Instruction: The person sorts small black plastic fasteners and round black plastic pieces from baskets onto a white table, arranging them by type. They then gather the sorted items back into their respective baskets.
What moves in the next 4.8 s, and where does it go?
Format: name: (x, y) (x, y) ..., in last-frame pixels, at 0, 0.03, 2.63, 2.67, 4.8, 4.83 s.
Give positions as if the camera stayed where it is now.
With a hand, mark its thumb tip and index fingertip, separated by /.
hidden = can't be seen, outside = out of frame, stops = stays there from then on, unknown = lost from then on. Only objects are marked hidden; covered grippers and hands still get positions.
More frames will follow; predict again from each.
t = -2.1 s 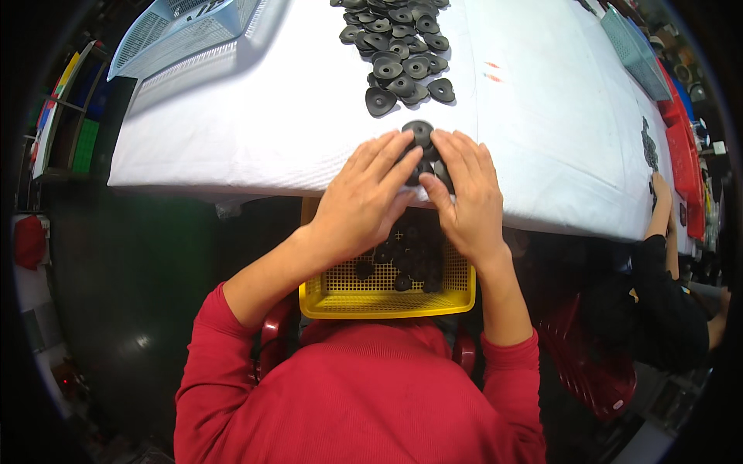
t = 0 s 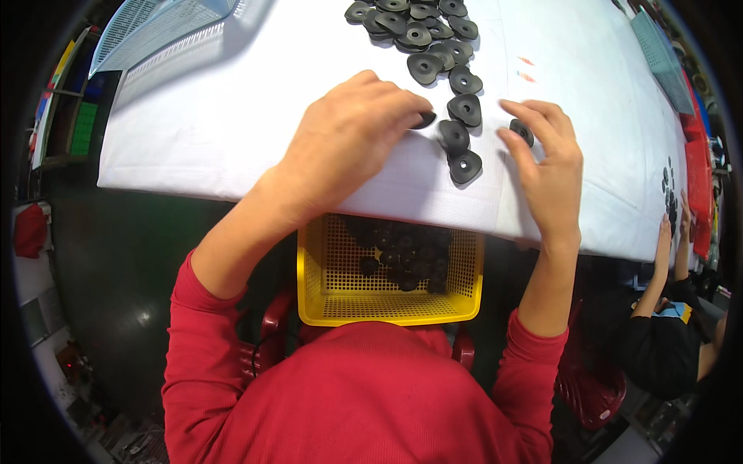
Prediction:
left hand: (405, 126)/(421, 107) (399, 121)/(414, 102) (441, 77)/(446, 61) (445, 77)/(450, 62) (405, 130)/(429, 95) (398, 129)/(422, 92)
right hand: (505, 133)/(508, 108) (496, 131)/(499, 106) (510, 62)/(508, 55) (513, 61)/(511, 54) (476, 150)/(499, 112) (480, 151)/(504, 113)

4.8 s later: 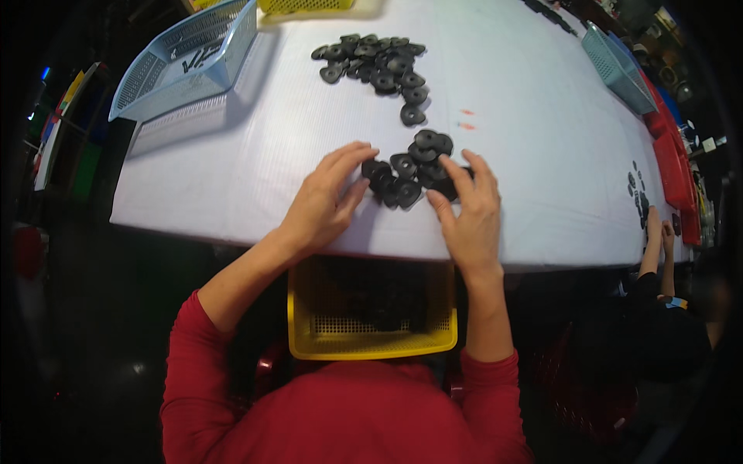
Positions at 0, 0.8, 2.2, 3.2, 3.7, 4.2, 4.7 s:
bunch of round black pieces: (412, 171) (409, 165) (433, 166) (447, 180) (428, 182) (439, 184) (401, 179)
left hand: (361, 185)/(376, 154) (339, 201)/(346, 188) (371, 160)/(382, 138) (437, 211)/(456, 186) (410, 148)/(425, 130) (430, 176)/(444, 156) (317, 138)/(329, 120)
right hand: (431, 195)/(445, 160) (422, 196)/(422, 182) (447, 146)/(448, 130) (485, 190)/(485, 170) (470, 191)/(471, 169) (482, 177)/(480, 162) (463, 208)/(464, 178)

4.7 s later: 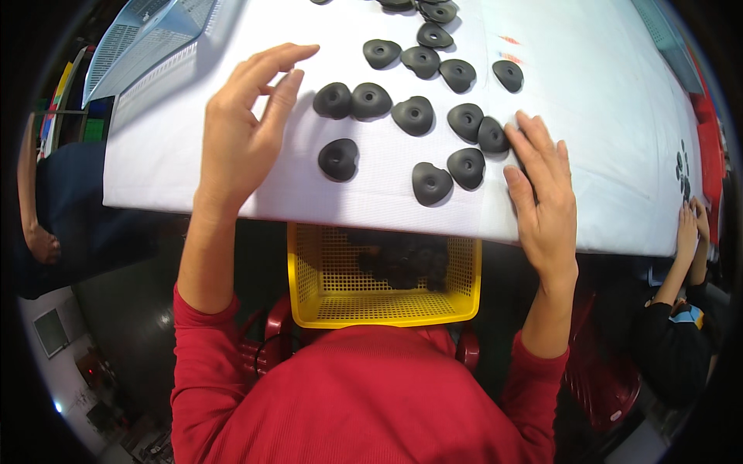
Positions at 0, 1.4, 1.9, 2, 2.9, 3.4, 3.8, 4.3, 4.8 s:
bunch of round black pieces: hidden outside (407, 35) (395, 62) (402, 67) stops
round black plastic piece: hidden hidden hidden hidden (319, 171) (309, 169) (301, 167) stops
left hand: (300, 73)/(316, 48) (343, 165)/(370, 134) (338, 144)/(357, 113) (331, 144)/(348, 110) (322, 174)/(323, 148) (361, 177)/(370, 147) (339, 113)/(345, 90) (342, 91)/(344, 62) (358, 84)/(358, 69)
right hand: (504, 167)/(508, 127) (467, 71)/(461, 50) outside/(373, 6) (364, 22)/(362, 31) (463, 167)/(456, 145) (405, 106)/(390, 74) (402, 131)/(395, 120) (432, 130)/(430, 108) (453, 91)/(455, 67)

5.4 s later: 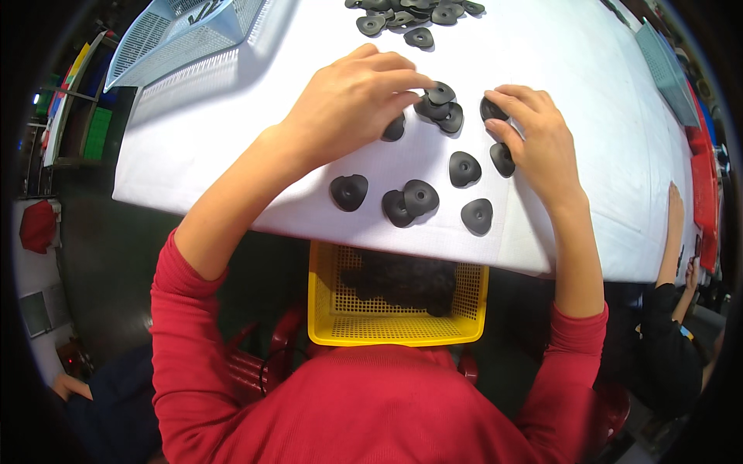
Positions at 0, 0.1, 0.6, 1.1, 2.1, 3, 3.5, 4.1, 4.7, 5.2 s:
bunch of round black pieces: (439, 107) (439, 107) (440, 119) (408, 140) (420, 187) hidden hidden hidden hidden hidden
bunch of round black pieces: hidden hidden hidden hidden (399, 14) (415, 28) (454, 129) stops
left hand: (405, 102)/(424, 86) (428, 103)/(450, 88) (438, 104)/(448, 86) (387, 88)/(404, 67) (419, 149)/(429, 112) outside/(429, 5) (400, 133)/(415, 112) (417, 180)/(423, 144) (359, 151)/(373, 114) (422, 135)/(439, 118)
right hand: (496, 119)/(494, 101) (495, 112)/(493, 97) (465, 130)/(468, 102) (446, 131)/(450, 118) (427, 162)/(438, 124) (458, 196)/(469, 159) (471, 204)/(488, 168) (467, 166)/(463, 145) (464, 151)/(456, 136) (475, 176)/(473, 168)

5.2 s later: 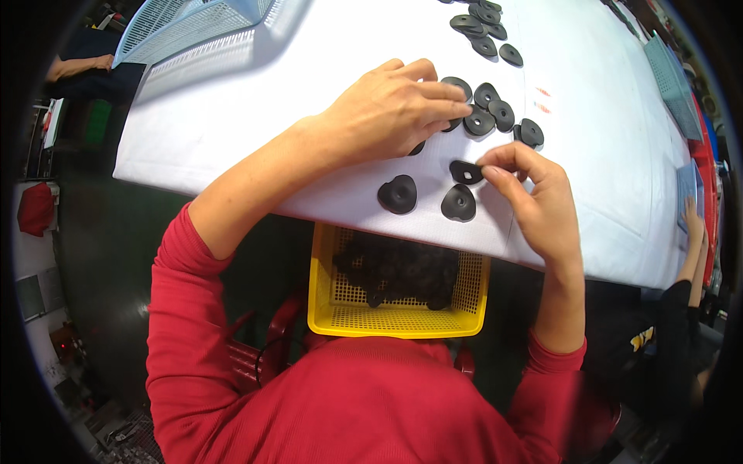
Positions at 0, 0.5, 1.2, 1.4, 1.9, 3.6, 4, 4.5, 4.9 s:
bunch of round black pieces: (478, 114) (478, 114) (478, 114) (478, 114) (448, 150) hidden hidden hidden hidden
bunch of round black pieces: (483, 28) (483, 28) (483, 28) (483, 28) (483, 28) (421, 76) (439, 121) stops
round black plastic piece: (466, 173) (480, 179) (480, 179) (480, 179) (480, 179) hidden hidden hidden hidden
round black plastic piece: hidden hidden hidden hidden hidden (462, 138) (469, 184) (466, 194) (466, 194)
round black plastic piece: hidden hidden hidden hidden hidden hidden (412, 162) (426, 198) (426, 198)
left hand: (437, 124)/(455, 109) (467, 94)/(477, 80) (469, 79)/(476, 68) (429, 43)/(441, 38) (405, 103)/(408, 56) (396, 109)/(412, 79) (407, 177)/(421, 147) (433, 99)/(445, 79) (414, 106)/(428, 84)
right hand: (487, 167)/(486, 159) (498, 139)/(502, 132) (538, 155)/(544, 134) (526, 147)/(528, 127) (513, 131)/(532, 99) (463, 116)/(461, 91) (466, 176)/(468, 166) (488, 143)/(482, 131) (490, 120)/(491, 103)

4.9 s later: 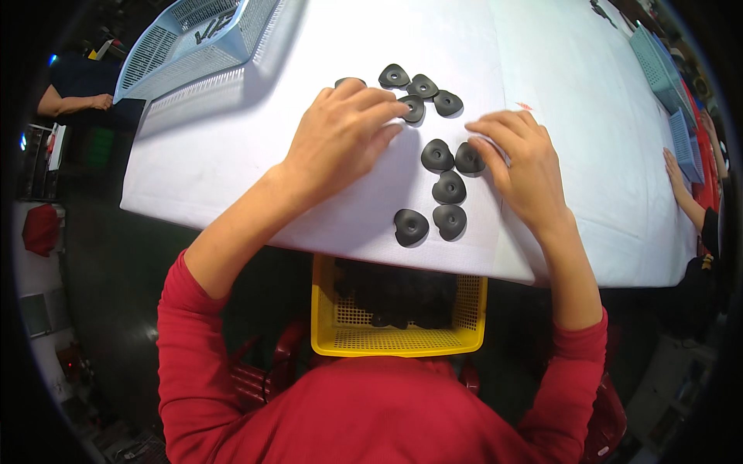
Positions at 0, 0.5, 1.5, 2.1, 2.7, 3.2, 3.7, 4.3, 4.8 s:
yellow plastic basket: (399, 302) (399, 302) (399, 302) (399, 302) (399, 302) (399, 302) (370, 314) (261, 427) (269, 417)
bunch of round black pieces: (430, 128) (430, 128) (430, 128) (430, 128) (424, 165) hidden hidden hidden hidden
left hand: (397, 136)/(408, 113) (387, 109)/(386, 93) (345, 128)/(353, 111) (338, 98)/(343, 85) (389, 147)/(396, 102) (327, 291)/(329, 267) (281, 321)/(292, 289) (167, 401)/(163, 354) (168, 374)/(186, 336)
right hand: (473, 142)/(473, 125) (467, 139)/(468, 121) (442, 87)/(431, 70) (391, 80)/(374, 73) (423, 146)/(405, 117) (479, 304)/(474, 287) (434, 337)/(445, 321) (408, 435)/(403, 394) (398, 435)/(417, 402)

